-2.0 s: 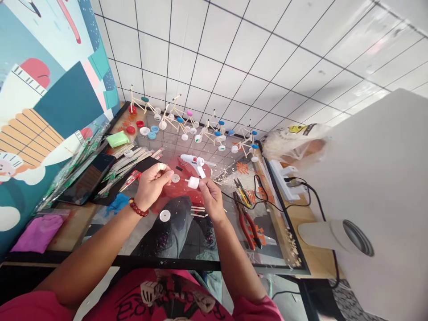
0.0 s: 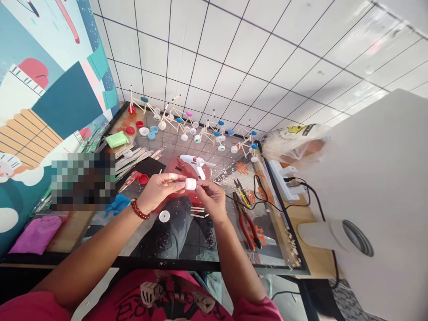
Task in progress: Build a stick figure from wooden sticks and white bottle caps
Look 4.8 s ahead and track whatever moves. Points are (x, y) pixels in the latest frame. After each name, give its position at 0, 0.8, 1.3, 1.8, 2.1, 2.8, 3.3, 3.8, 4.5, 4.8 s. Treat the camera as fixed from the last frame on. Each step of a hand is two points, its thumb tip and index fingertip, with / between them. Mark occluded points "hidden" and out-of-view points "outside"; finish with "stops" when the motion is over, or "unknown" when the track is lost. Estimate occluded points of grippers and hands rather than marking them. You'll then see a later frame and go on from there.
joined white bottle caps on a stick: (191, 184) (190, 183) (186, 182) (185, 187) (184, 194) stops
left hand: (187, 186)/(187, 180) (184, 181)/(186, 181) (183, 183)/(182, 182) (178, 184)/(180, 186) (165, 179)/(177, 176) (161, 176)/(173, 171) (173, 191)/(180, 186) (177, 192)/(177, 195) (174, 188)/(178, 193) (175, 188)/(177, 193)
right hand: (195, 186)/(192, 185) (196, 186)/(193, 186) (200, 182)/(198, 178) (189, 191)/(186, 191) (193, 194)/(188, 191) (193, 195)/(188, 193) (190, 197)/(187, 193) (185, 201)/(186, 192) (183, 201)/(179, 191) (182, 203)/(181, 189)

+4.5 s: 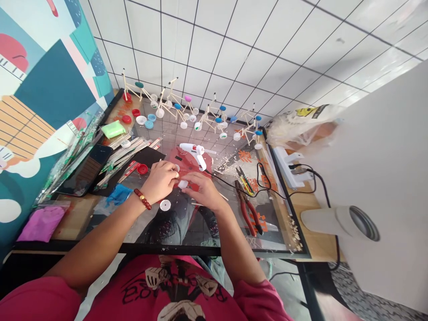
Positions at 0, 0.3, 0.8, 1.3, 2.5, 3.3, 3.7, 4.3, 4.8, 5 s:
joined white bottle caps on a stick: (183, 185) (183, 183) (182, 181) (182, 181) (173, 159) stops
white hot glue gun: (194, 151) (194, 151) (194, 151) (194, 151) (212, 163) (206, 170) (205, 170) (205, 170) (207, 157) (202, 157)
left hand: (173, 178)/(177, 183) (174, 178)/(177, 183) (174, 176)/(177, 181) (167, 181)/(181, 173) (178, 166)/(174, 154) (176, 167)/(172, 154) stops
right hand: (182, 190)/(178, 180) (182, 192)/(181, 178) (187, 186)/(187, 181) (191, 186)/(188, 181) (208, 176)/(207, 168) (205, 181)/(205, 172) (204, 180)/(206, 172) (204, 181)/(204, 172) (205, 166)/(205, 159) (201, 164)/(202, 159)

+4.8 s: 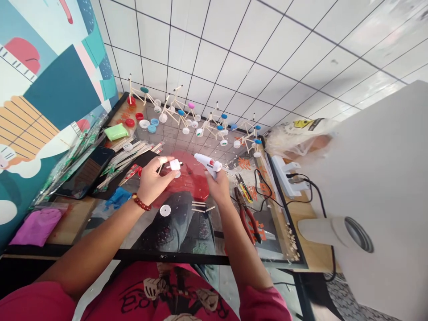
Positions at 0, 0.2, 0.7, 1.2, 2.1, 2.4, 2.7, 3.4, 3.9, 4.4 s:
joined white bottle caps on a stick: (175, 165) (176, 165) (179, 169) (180, 171) (185, 178) (186, 181) stops
short wooden stick: (199, 202) (199, 202) (199, 202) (200, 202) (197, 185) stops
left hand: (178, 170)/(175, 160) (178, 171)/(174, 160) (181, 174)/(178, 163) (183, 178)/(181, 165) (188, 184)/(184, 175) (188, 186)/(185, 178) stops
right hand: (206, 172)/(207, 165) (202, 170)/(203, 165) (201, 202)/(198, 205) (206, 199)/(202, 200) (198, 186)/(195, 187) (198, 186)/(195, 186) (197, 186)/(195, 187) (196, 186)/(194, 186) stops

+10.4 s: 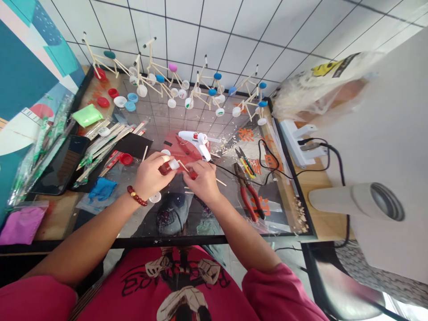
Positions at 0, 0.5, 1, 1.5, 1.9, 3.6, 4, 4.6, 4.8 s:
white bottle cap with a hole: (155, 197) (155, 197) (155, 197) (155, 197) (155, 197) hidden hidden hidden (173, 183)
left hand: (174, 168)/(175, 160) (174, 169)/(175, 160) (173, 161)/(171, 156) (161, 156)/(165, 160) (164, 158)/(168, 158) (179, 189)/(181, 188) (179, 191)/(182, 189) (178, 188)/(185, 187) (175, 186)/(180, 182)
right hand: (185, 172)/(185, 169) (185, 172)/(184, 168) (189, 170)/(186, 168) (203, 168)/(203, 182) (191, 176)/(195, 183) unknown

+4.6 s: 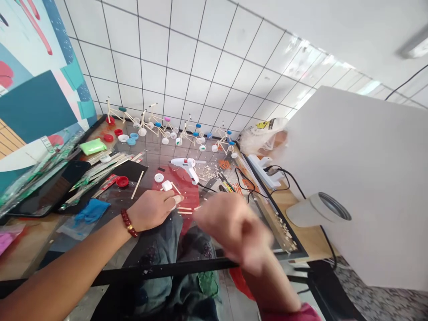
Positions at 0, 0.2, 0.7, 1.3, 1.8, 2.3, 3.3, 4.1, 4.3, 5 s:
white bottle cap with a hole: hidden (169, 195) (172, 194) (165, 190) (156, 185) (154, 188) stops
longer wooden stick: (137, 185) (137, 185) (137, 185) (137, 185) (137, 185) (137, 185) (137, 185) (136, 154) (137, 156) (143, 157)
left hand: (173, 203)/(179, 202) (171, 197)/(175, 194) (174, 199)/(179, 179) (168, 194)/(172, 186) (159, 188)/(161, 182) (157, 193)/(154, 188) (126, 165)/(122, 166) (138, 164)/(138, 162) (146, 161)/(142, 163) (148, 169)/(147, 162)

